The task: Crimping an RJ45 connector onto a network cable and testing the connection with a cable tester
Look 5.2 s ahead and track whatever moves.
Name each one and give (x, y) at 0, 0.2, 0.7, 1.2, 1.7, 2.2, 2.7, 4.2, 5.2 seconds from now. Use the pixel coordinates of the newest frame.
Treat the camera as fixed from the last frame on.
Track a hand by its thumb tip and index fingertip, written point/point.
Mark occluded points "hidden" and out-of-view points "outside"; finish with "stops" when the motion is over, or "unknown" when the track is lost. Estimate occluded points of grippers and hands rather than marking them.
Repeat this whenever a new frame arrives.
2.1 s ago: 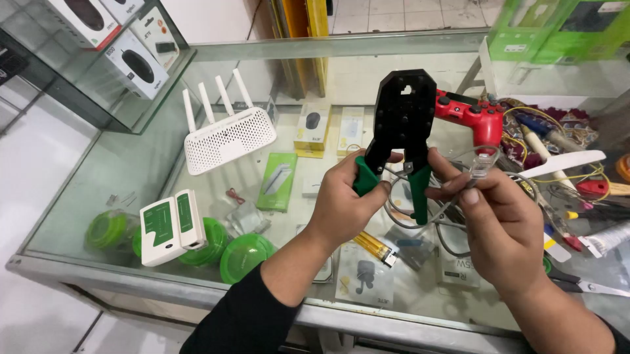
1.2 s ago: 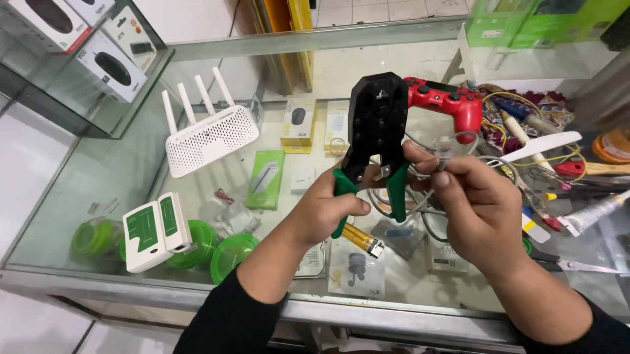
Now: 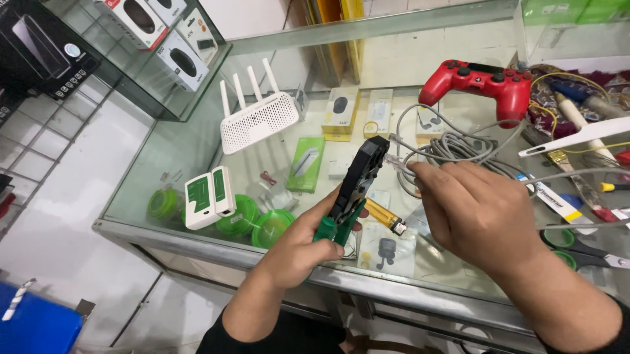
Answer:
black crimping tool with green handles: (351, 197) (354, 196) (356, 193) (360, 195) (363, 196) (367, 197) (381, 199) (381, 185) (381, 188)
grey network cable with RJ45 plugs: (455, 150) (455, 150) (457, 151) (456, 151) (458, 152) (460, 152) (470, 151) (475, 146) (479, 149)
left hand: (339, 251)/(354, 185) (341, 250)/(355, 183) (340, 249)/(357, 172) (340, 252)/(363, 170) (347, 255)/(365, 172) (353, 253)/(356, 181) (370, 253)/(385, 189) (367, 227)/(381, 181) (375, 227)/(381, 221)
right hand: (425, 178)/(414, 169) (420, 178)/(414, 171) (418, 176)/(414, 168) (417, 177)/(413, 176) (419, 177)/(417, 175) (421, 175)/(418, 172) (432, 170)/(427, 169) (440, 169)/(441, 170) (437, 171)/(441, 176)

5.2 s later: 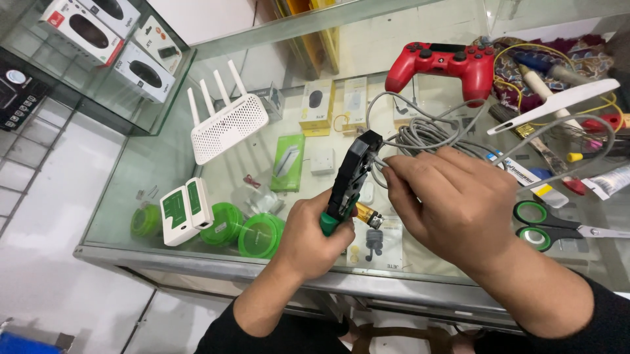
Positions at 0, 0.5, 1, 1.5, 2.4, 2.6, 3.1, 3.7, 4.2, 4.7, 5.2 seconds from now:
black crimping tool with green handles: (348, 184) (347, 183) (347, 171) (351, 162) (356, 166) (355, 168) (353, 169) (360, 165) (355, 166) (354, 167) (355, 176)
grey network cable with RJ45 plugs: (429, 137) (431, 135) (427, 130) (414, 130) (418, 128) (418, 129) (414, 133) (410, 136) (414, 134) (417, 134) (419, 131)
yellow lighter: (368, 215) (368, 215) (368, 215) (368, 215) (368, 215) (368, 215) (378, 265) stops
left hand: (346, 224)/(351, 217) (345, 223)/(345, 220) (335, 206)/(326, 198) (336, 201)/(325, 185) (338, 214)/(351, 174) (338, 218)/(345, 185) (350, 209)/(347, 204) (349, 207)/(338, 209) (345, 205)/(335, 206) (343, 206)/(337, 206) (334, 230)/(346, 153)
right hand: (390, 163)/(395, 168) (385, 166)/(393, 172) (386, 168)/(390, 160) (388, 158)/(391, 159) (392, 151)/(393, 146) (391, 154)/(392, 149) (387, 160)/(390, 156) (394, 156)/(398, 159) (387, 160)/(391, 158) (388, 163)/(392, 161) (393, 155)/(391, 155)

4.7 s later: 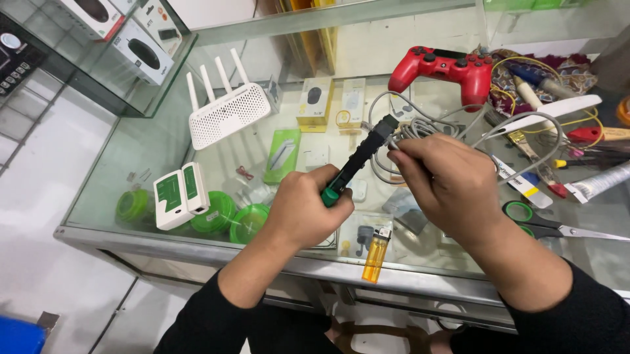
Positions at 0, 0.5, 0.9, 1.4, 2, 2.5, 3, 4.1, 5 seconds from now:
black crimping tool with green handles: (358, 159) (361, 166) (375, 165) (372, 168) (369, 170) (361, 164) (353, 182) (353, 183) (353, 174)
left hand: (345, 196)/(339, 196) (337, 217)/(353, 144) (351, 220)/(365, 141) (339, 225)/(361, 144) (342, 227)/(354, 143) (345, 208)/(350, 143) (340, 228)/(363, 186) (337, 235)/(364, 190) (331, 234)/(362, 155)
right hand: (396, 154)/(400, 153) (400, 148)/(398, 147) (414, 145)/(412, 158) (407, 151)/(419, 164) (404, 147)/(410, 159) (405, 149)/(404, 162) (408, 146)/(412, 150) (405, 149)/(409, 150) (399, 157)/(399, 157)

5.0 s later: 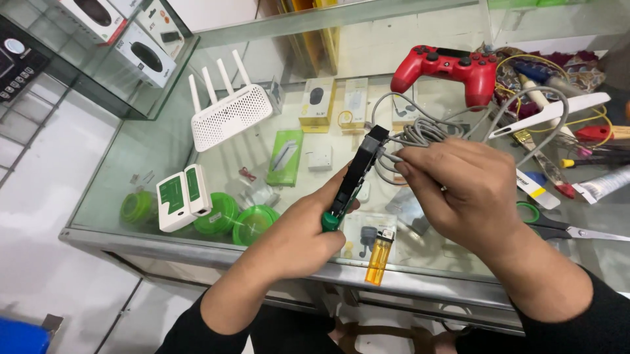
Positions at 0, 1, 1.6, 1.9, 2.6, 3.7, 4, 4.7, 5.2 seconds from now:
black crimping tool with green handles: (354, 178) (354, 179) (354, 179) (355, 178) (353, 178) (367, 178) (371, 180) (354, 177) (364, 176)
grey network cable with RJ45 plugs: (426, 133) (432, 136) (429, 139) (432, 138) (432, 136) (437, 130) (438, 128) (409, 125) (403, 134)
left hand: (333, 238)/(363, 159) (341, 220)/(330, 220) (341, 219)/(324, 221) (342, 220)/(342, 209) (328, 229)/(351, 141) (338, 231)/(355, 147) (340, 232)/(356, 147) (321, 177)/(342, 141) (338, 183)/(362, 146)
right hand: (401, 161)/(401, 161) (405, 170)/(405, 169) (401, 172)/(403, 171) (403, 172)/(404, 169) (397, 174)/(400, 162) (402, 164)/(408, 158) (411, 164)/(411, 162) (425, 169)/(426, 147) (425, 169)/(432, 161)

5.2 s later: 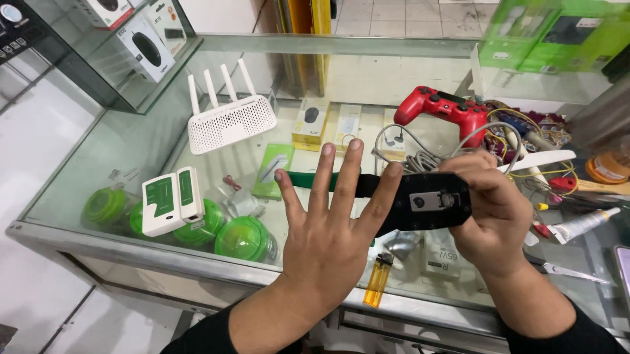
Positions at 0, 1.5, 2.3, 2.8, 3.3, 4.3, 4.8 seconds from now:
black crimping tool with green handles: (389, 197) (363, 202) (360, 208) (364, 198) (296, 157) (302, 153) (302, 149)
grey network cable with RJ45 plugs: (428, 161) (437, 163) (445, 162) (451, 164) (430, 155) (446, 164) (447, 166)
left hand: (362, 201)/(397, 168) (369, 246)/(357, 166) (388, 188)/(386, 197) (366, 253)/(362, 164) (306, 198)/(314, 134) (305, 187)/(328, 133) (308, 180)/(327, 131)
right hand: (448, 196)/(452, 189) (382, 226)/(380, 180) (384, 226)/(381, 159) (377, 222)/(383, 158) (415, 168)/(400, 170) (539, 135)/(502, 140) (531, 124)/(512, 118)

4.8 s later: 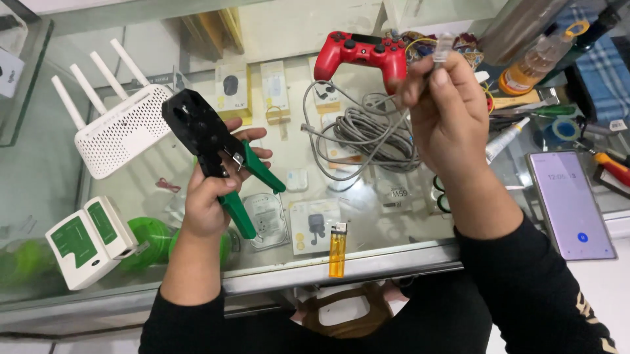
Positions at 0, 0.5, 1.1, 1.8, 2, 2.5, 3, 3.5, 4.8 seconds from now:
black crimping tool with green handles: (215, 152) (186, 153) (169, 141) (199, 141) (216, 103) (283, 118) (288, 119) (278, 101) (266, 146)
grey network cable with RJ45 plugs: (369, 135) (336, 141) (351, 145) (346, 160) (347, 159) (347, 146) (341, 144) (343, 143) (339, 158)
left hand: (233, 186)/(238, 122) (179, 153)/(207, 150) (187, 164)/(201, 136) (227, 188)/(224, 144) (245, 158)/(248, 110) (274, 183)/(318, 113) (284, 179)/(313, 145) (268, 167)/(287, 127) (259, 187)/(251, 179)
right hand: (438, 74)/(420, 70) (342, 128)/(355, 144) (313, 104)/(313, 100) (313, 95)/(313, 55) (342, 92)/(341, 72) (358, 101)/(359, 90) (344, 101)/(336, 81) (348, 81)/(345, 78) (318, 94)/(308, 92)

